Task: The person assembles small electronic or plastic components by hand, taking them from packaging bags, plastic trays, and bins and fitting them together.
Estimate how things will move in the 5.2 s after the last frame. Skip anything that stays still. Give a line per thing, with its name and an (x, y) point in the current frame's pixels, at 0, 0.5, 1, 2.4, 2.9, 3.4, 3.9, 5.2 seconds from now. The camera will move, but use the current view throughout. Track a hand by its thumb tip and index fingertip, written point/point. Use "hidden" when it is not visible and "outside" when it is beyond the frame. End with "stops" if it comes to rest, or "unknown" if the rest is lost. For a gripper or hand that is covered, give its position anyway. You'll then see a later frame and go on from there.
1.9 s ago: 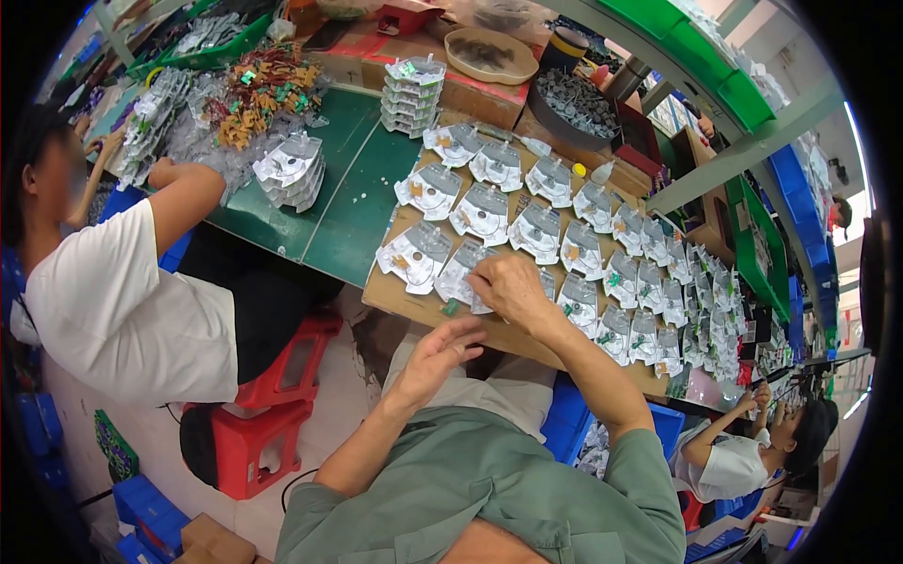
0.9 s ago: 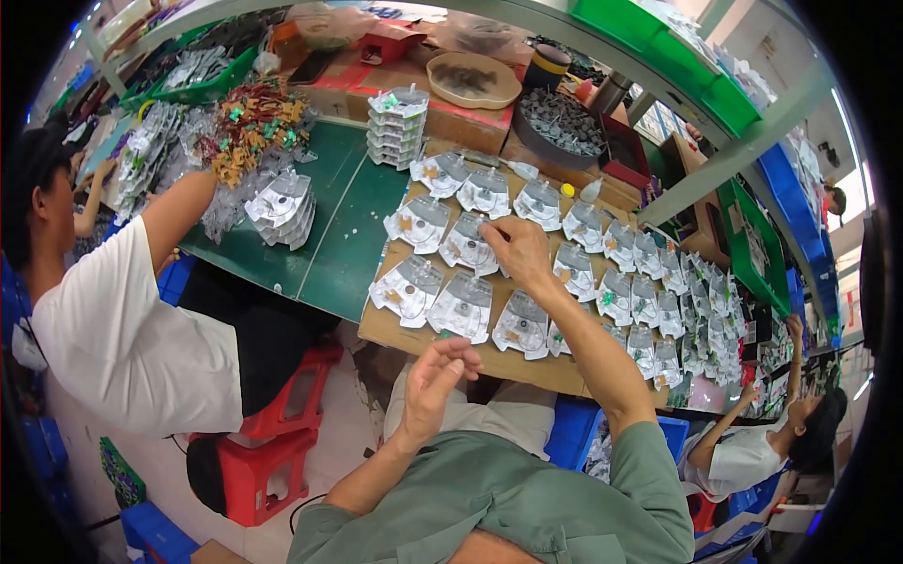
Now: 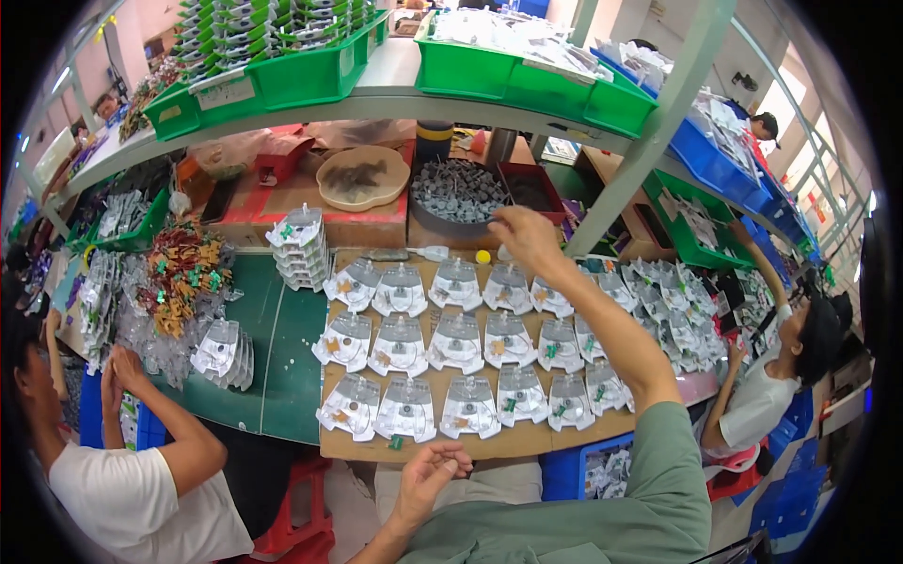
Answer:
small grey plastic part: hidden hidden hidden (427, 424) (381, 417) (345, 330) (344, 338) hidden
left hand: (453, 464)/(458, 446) (464, 445)/(467, 428) (464, 454)/(468, 438) (419, 418)/(435, 415) (370, 420)/(386, 419) (346, 446)/(352, 432) (360, 437)/(364, 433) (333, 419)/(328, 407)
right hand: (493, 229)/(498, 217) (439, 206)/(438, 200) (458, 182)/(460, 182) (436, 434)/(405, 401) (384, 413)/(391, 404) (346, 329)/(365, 328) (343, 339)/(360, 332) (361, 407)/(364, 399)

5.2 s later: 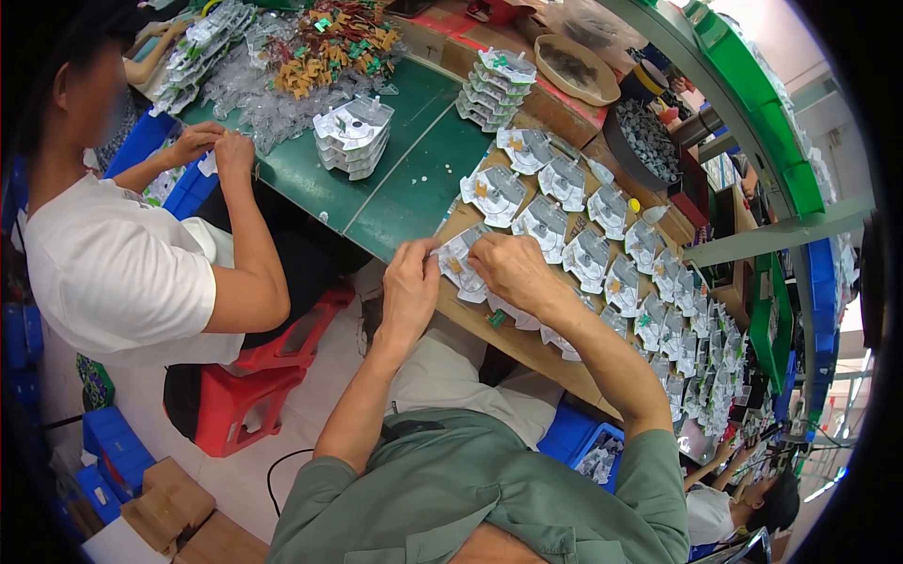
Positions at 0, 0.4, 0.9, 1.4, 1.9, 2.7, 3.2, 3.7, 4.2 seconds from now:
left hand: (433, 257)/(435, 244) (442, 273)/(449, 257) (445, 258)/(452, 247) (421, 272)/(430, 255) (520, 311)/(532, 305) (543, 343)/(550, 339) (548, 358)/(558, 352) (546, 361)/(556, 354) (552, 355)/(560, 350)
right hand: (473, 261)/(479, 256) (474, 264)/(482, 263) (493, 266)/(498, 265) (585, 260)/(584, 248) (673, 186)/(672, 189) (670, 174)/(667, 189) (665, 169)/(663, 190) (674, 170)/(667, 184) (681, 160)/(670, 183)

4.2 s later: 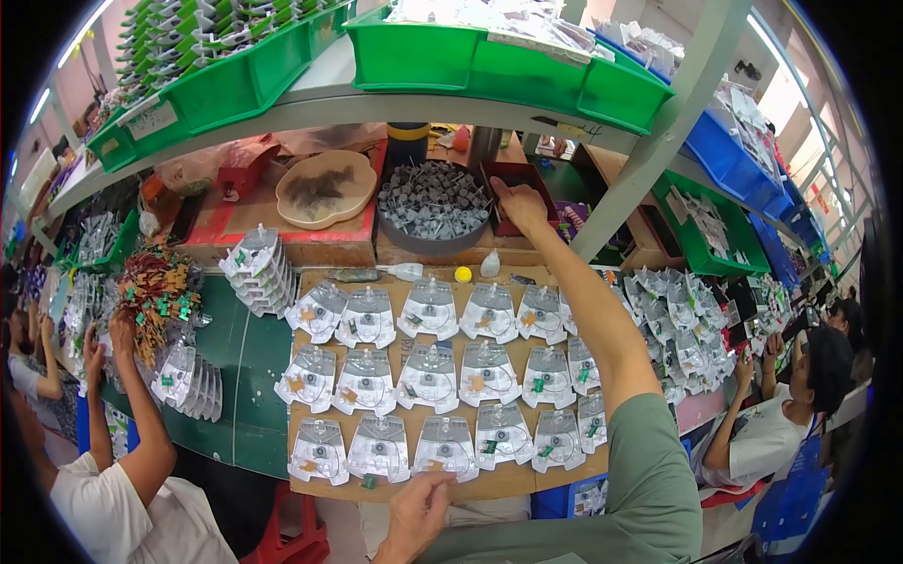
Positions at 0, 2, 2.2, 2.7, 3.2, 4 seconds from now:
bunch of tiny metal springs: hidden (506, 416) (509, 418) (543, 435) stops
left hand: (446, 486)/(452, 477) (493, 421)/(495, 407) (502, 428)/(502, 413) (542, 433)/(545, 419) (537, 439)/(538, 426) (540, 444)/(538, 431)
right hand: (494, 177)/(503, 204) (520, 410)/(513, 419) (519, 413)/(516, 431) (608, 358)/(608, 352) (615, 317)/(615, 317) (550, 435)/(550, 447)

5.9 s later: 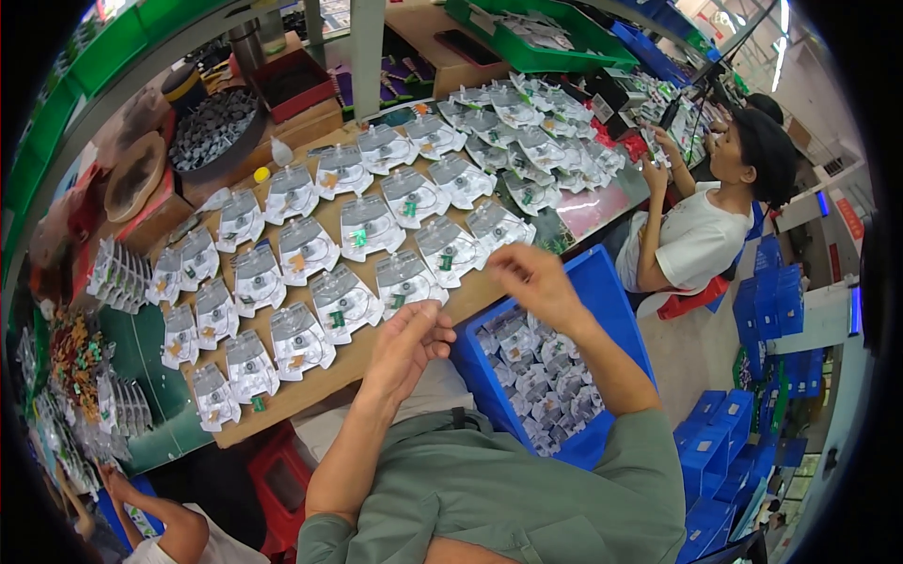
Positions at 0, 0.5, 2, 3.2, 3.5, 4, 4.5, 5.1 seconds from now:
bunch of tiny metal springs: (437, 310) (432, 315) (392, 303) (415, 308) (410, 311) (403, 311) (410, 304) (418, 300)
left hand: (428, 309)/(440, 308) (432, 310)/(446, 303) (378, 304)/(386, 294) (409, 311)/(413, 300) (402, 315)/(406, 302) (392, 306)/(396, 298) (399, 305)/(405, 300) (409, 299)/(418, 307)
right hand: (499, 271)/(497, 261) (520, 240)/(522, 235) (404, 302)/(401, 299) (464, 260)/(469, 254) (421, 309)/(425, 326) (418, 315)/(416, 314) (418, 297)/(418, 304) (427, 295)/(428, 288)

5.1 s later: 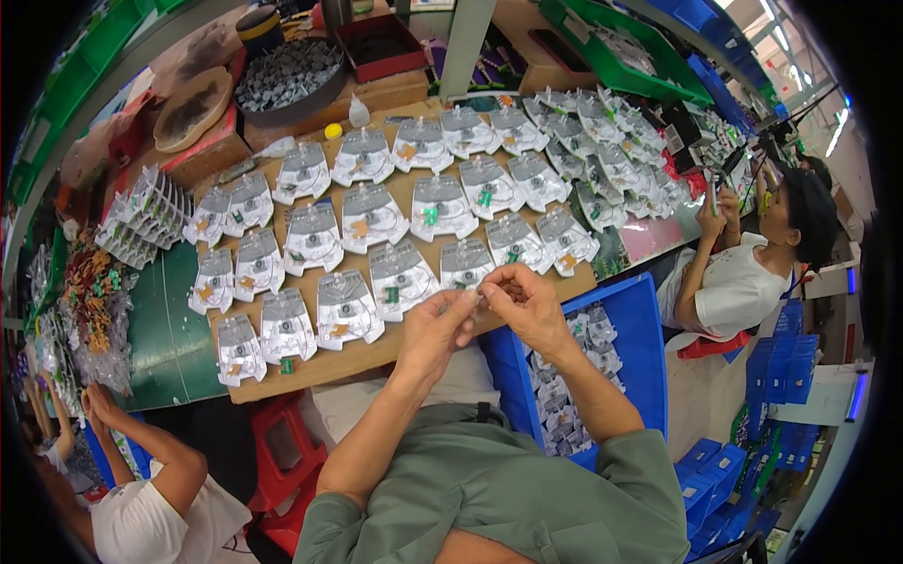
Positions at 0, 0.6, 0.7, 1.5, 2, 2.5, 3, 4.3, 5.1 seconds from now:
bunch of tiny metal springs: (477, 293) (471, 279) (469, 278) (465, 287) (459, 288) (462, 289) (449, 280) (440, 265) (411, 254)
left hand: (470, 291)/(475, 300) (465, 279)/(470, 294) (462, 278)/(468, 294) (457, 284)/(466, 303) (453, 285)/(462, 306) (457, 287)/(464, 306) (443, 277)/(451, 296) (432, 261)/(440, 273) (404, 251)/(414, 264)
right hand: (488, 289)/(488, 283) (494, 276)/(490, 270) (494, 277)/(493, 270) (488, 287)/(485, 273) (484, 287)/(481, 278) (519, 205)/(522, 198) (506, 197)/(508, 196) (477, 194)/(477, 185) (477, 133)/(488, 131)

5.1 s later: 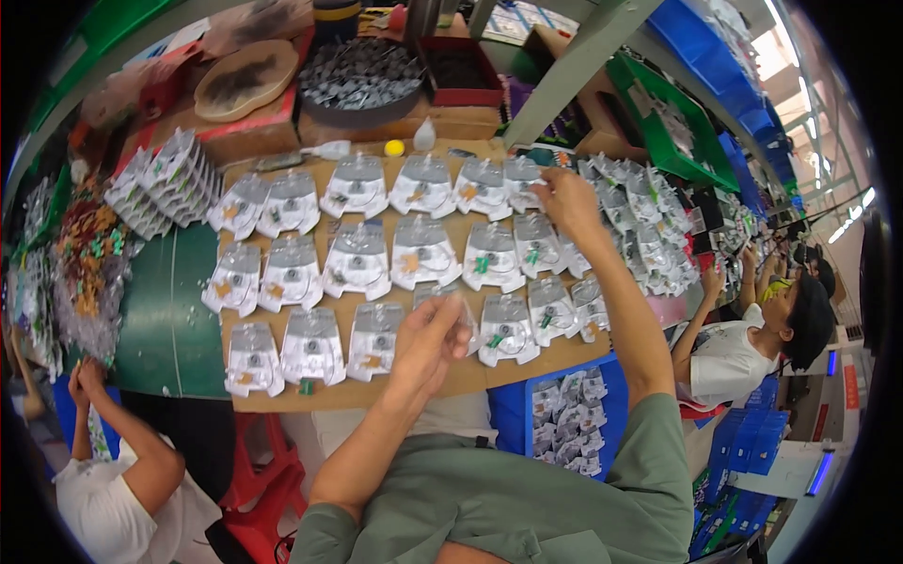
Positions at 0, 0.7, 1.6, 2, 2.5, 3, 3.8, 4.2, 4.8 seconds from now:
bunch of tiny metal springs: (459, 300) (463, 315) (464, 301) (459, 315) (437, 312) (440, 311) hidden hidden hidden
left hand: (454, 296)/(459, 310) (456, 307)/(457, 324) (455, 304)/(465, 303) (450, 313)/(460, 306) (433, 313)/(441, 316) (434, 310)/(444, 313) (457, 348)/(473, 338) (444, 344)/(466, 321) (428, 343)/(454, 313)
right hand: (534, 187)/(542, 186) (473, 325)/(478, 345) (482, 302)/(477, 292) (501, 220)/(500, 213) (482, 197)/(489, 195) (476, 275)/(472, 263) (505, 265)/(508, 264) (498, 265)/(507, 266) (492, 265)/(503, 265)

